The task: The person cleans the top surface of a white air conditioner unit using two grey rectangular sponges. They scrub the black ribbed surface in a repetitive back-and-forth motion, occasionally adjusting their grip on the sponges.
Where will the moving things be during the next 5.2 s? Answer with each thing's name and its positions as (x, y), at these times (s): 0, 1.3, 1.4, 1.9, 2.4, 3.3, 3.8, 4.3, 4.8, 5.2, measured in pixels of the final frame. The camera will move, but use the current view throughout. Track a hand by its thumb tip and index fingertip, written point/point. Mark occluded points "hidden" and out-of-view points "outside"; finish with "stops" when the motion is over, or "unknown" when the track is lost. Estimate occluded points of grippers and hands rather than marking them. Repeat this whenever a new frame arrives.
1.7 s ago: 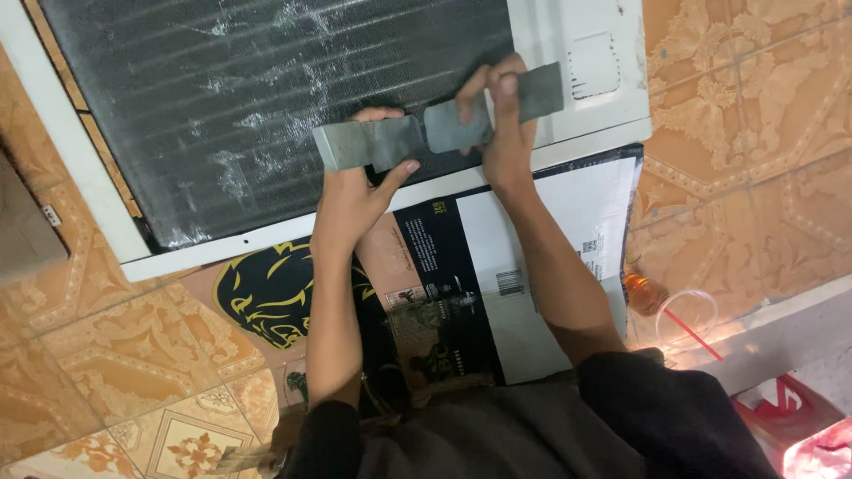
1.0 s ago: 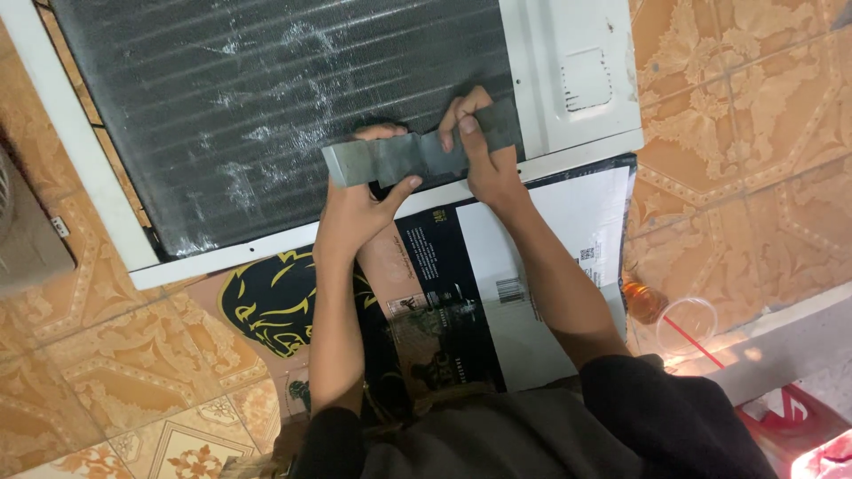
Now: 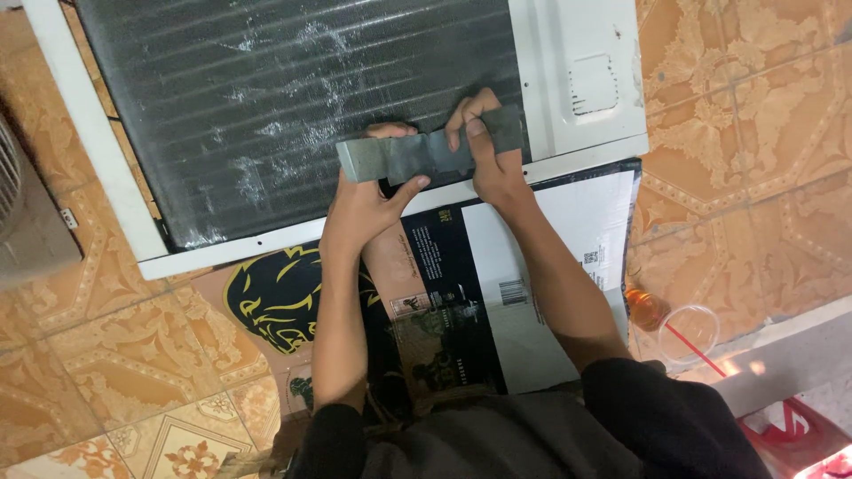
plain grey bent metal scraper: (385, 158) (302, 176) (303, 169) (307, 175) (186, 164) (99, 173) (109, 171) (112, 176) (118, 174) (120, 167)
grey metal scraper with white tape: (477, 142) (399, 191) (398, 191) (403, 206) (388, 170) (227, 153) (224, 147) (229, 148) (226, 141) (232, 149)
left hand: (424, 179)/(404, 139) (321, 187)/(312, 188) (321, 187)/(309, 175) (323, 184)/(311, 177) (209, 173)/(214, 153) (135, 156)/(121, 143) (133, 150)/(125, 146) (137, 153)/(129, 146) (145, 154)/(133, 149) (141, 149)/(136, 151)
right hand: (472, 112)/(461, 136) (392, 160)/(393, 159) (401, 157)/(394, 163) (403, 173)/(382, 168) (367, 144)/(347, 145) (205, 188)/(212, 157) (210, 184)/(199, 152) (210, 178)/(184, 139) (209, 168)/(170, 108) (221, 180)/(182, 132)

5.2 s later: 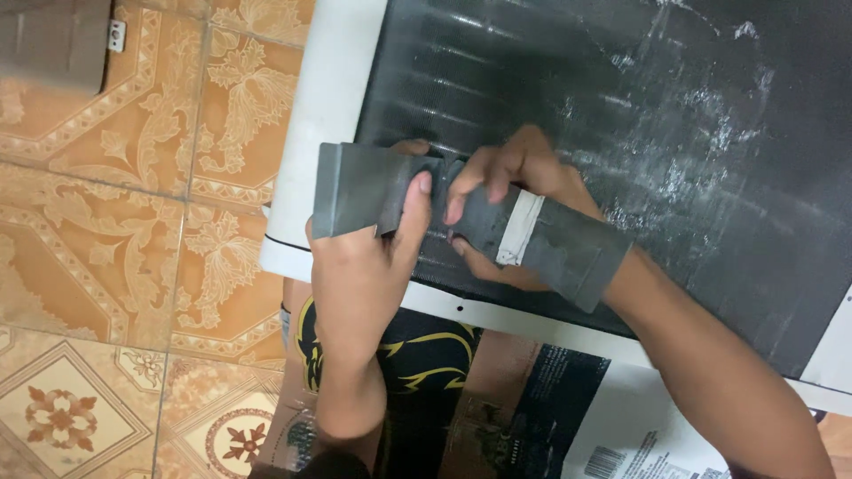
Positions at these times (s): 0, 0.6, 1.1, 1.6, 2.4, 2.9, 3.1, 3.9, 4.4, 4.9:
plain grey bent metal scraper: (377, 189) (378, 180) (374, 181) (377, 186) (344, 181) (351, 178) (332, 191) (313, 173) (320, 171) (322, 170)
grey metal scraper with white tape: (527, 230) (603, 208) (549, 220) (541, 227) (603, 222) (558, 232) (580, 247) (538, 289) (531, 292) (574, 266)
left hand: (421, 181)/(407, 178) (421, 185)/(409, 161) (423, 188)/(410, 159) (424, 191)/(411, 160) (413, 175)/(406, 157) (416, 174)/(413, 155) (404, 174)/(398, 146) (399, 188)/(412, 154) stops
right hand: (460, 244)/(491, 188) (488, 230)/(549, 197) (467, 253)/(507, 202) (468, 253)/(502, 208) (505, 250)/(562, 194) (478, 257)/(520, 210) (482, 274)/(530, 220) (465, 309)/(494, 267) (469, 321)/(481, 272) (490, 303)/(517, 243)

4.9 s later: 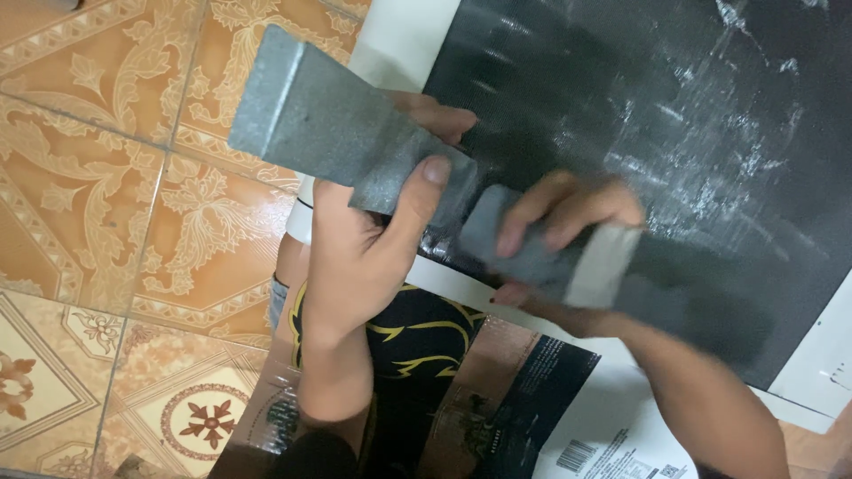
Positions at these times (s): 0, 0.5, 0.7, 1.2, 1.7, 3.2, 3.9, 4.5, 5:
plain grey bent metal scraper: (355, 133) (343, 131) (335, 129) (343, 128) (350, 128) (450, 205) (470, 190) (475, 180) (480, 179)
grey metal scraper with white tape: (606, 269) (604, 252) (575, 278) (556, 286) (558, 287) (707, 258) (682, 258) (685, 273) (618, 303)
left hand: (443, 166)/(458, 129) (435, 159)/(453, 123) (433, 153)/(448, 119) (434, 155)/(451, 123) (438, 157)/(456, 124) (521, 204)/(511, 162) (534, 201)/(529, 162) (532, 200)/(520, 183) (535, 199)/(531, 162)
right hand: (506, 298)/(551, 238) (494, 271)/(558, 211) (477, 300)/(537, 259) (470, 312)/(509, 264) (495, 282)/(489, 250) (634, 382)/(747, 297) (580, 337)/(692, 278) (570, 329)/(693, 295) (523, 339)/(609, 316)

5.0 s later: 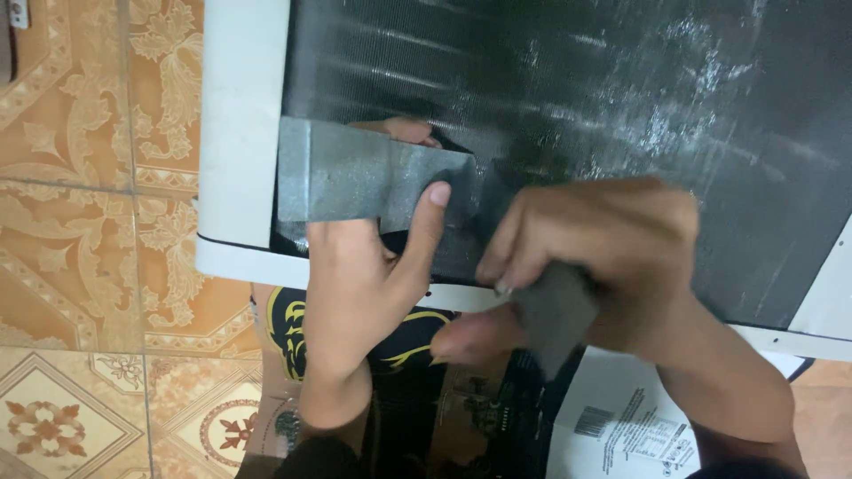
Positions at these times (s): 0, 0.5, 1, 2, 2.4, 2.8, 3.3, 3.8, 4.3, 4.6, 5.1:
plain grey bent metal scraper: (373, 176) (338, 177) (349, 177) (339, 169) (342, 168) (353, 172) (360, 172) (364, 173) (360, 168) (365, 173) (399, 194)
grey metal scraper with white tape: (535, 279) (573, 208) (542, 246) outside (580, 4) outside outside outside outside (751, 20) (712, 99)
left hand: (438, 185)/(422, 147) (404, 186)/(383, 141) (412, 191)/(390, 144) (391, 194)/(330, 115) (394, 197)/(333, 118) (398, 204)/(344, 127) (405, 204)/(351, 124) (409, 206)/(354, 129) (404, 203)/(351, 126) (394, 203)/(356, 125) (425, 220)/(406, 148)
right hand: (449, 334)/(524, 296) (498, 262)/(572, 219) (452, 290)/(516, 265) (659, 12)/outside (533, 91)/(555, 60) (582, 46)/outside (579, 37)/outside (621, 5)/outside (607, 24)/(620, 5) outside outside/(732, 39)

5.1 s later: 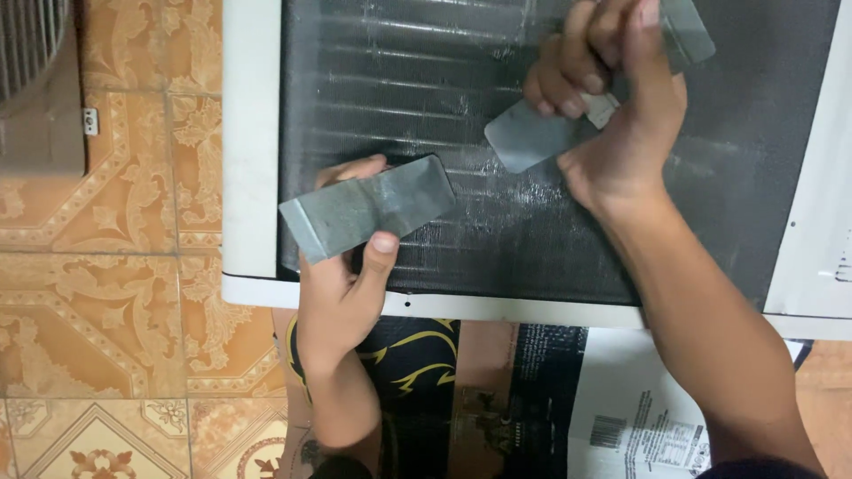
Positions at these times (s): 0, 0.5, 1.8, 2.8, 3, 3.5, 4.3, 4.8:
plain grey bent metal scraper: (369, 208) (360, 203) (236, 191) (311, 42) (285, 25) (313, 64) (347, 36) (341, 35)
grey metal scraper with white tape: (599, 104) (619, 92) outside (825, 133) (803, 117) (687, 96) (707, 119) (706, 106)
left hand: (390, 227)/(374, 169) (373, 221)/(367, 165) (241, 209)/(214, 157) (339, 67)/(296, 15) (323, 50)/(299, 13) (335, 87)/(315, 33) (353, 56)/(342, 20) (352, 53)/(341, 21)
right hand: (650, 22)/(610, 56) (691, 25)/(633, 42) outside (758, 118)/(836, 91) (723, 130)/(790, 89) (662, 130)/(681, 108) (665, 130)/(679, 130) (696, 121)/(686, 110)

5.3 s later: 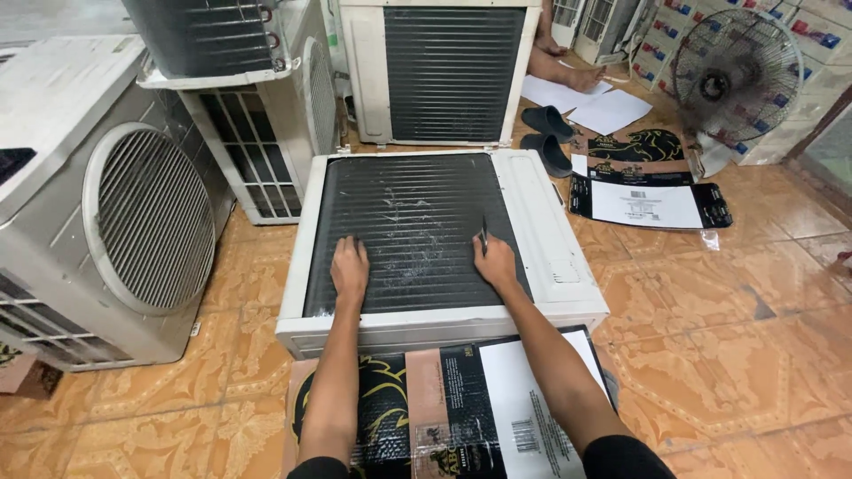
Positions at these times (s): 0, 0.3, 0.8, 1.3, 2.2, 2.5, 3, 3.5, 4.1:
plain grey bent metal scraper: (355, 243) (356, 242) (373, 243) (367, 243) (364, 218) (389, 200) (393, 194) (394, 188) (391, 186)
grey metal scraper with white tape: (485, 237) (488, 238) (474, 246) (478, 246) (449, 224) (446, 205) (433, 198) (433, 186) (433, 184)
left hand: (358, 245)/(354, 241) (361, 246)/(355, 243) (377, 248)/(371, 243) (375, 243)/(368, 246) (378, 227)/(375, 231) (397, 214)/(386, 201) (404, 203)/(397, 198) (404, 191)/(404, 196) (404, 191)/(404, 188)
right hand: (476, 239)/(479, 244) (473, 236)/(481, 253) (464, 254)/(473, 252) (462, 251)/(471, 252) (432, 221)/(449, 237) (433, 207)/(437, 207) (418, 198)/(426, 208) (425, 181)/(423, 186) (432, 170)/(424, 180)

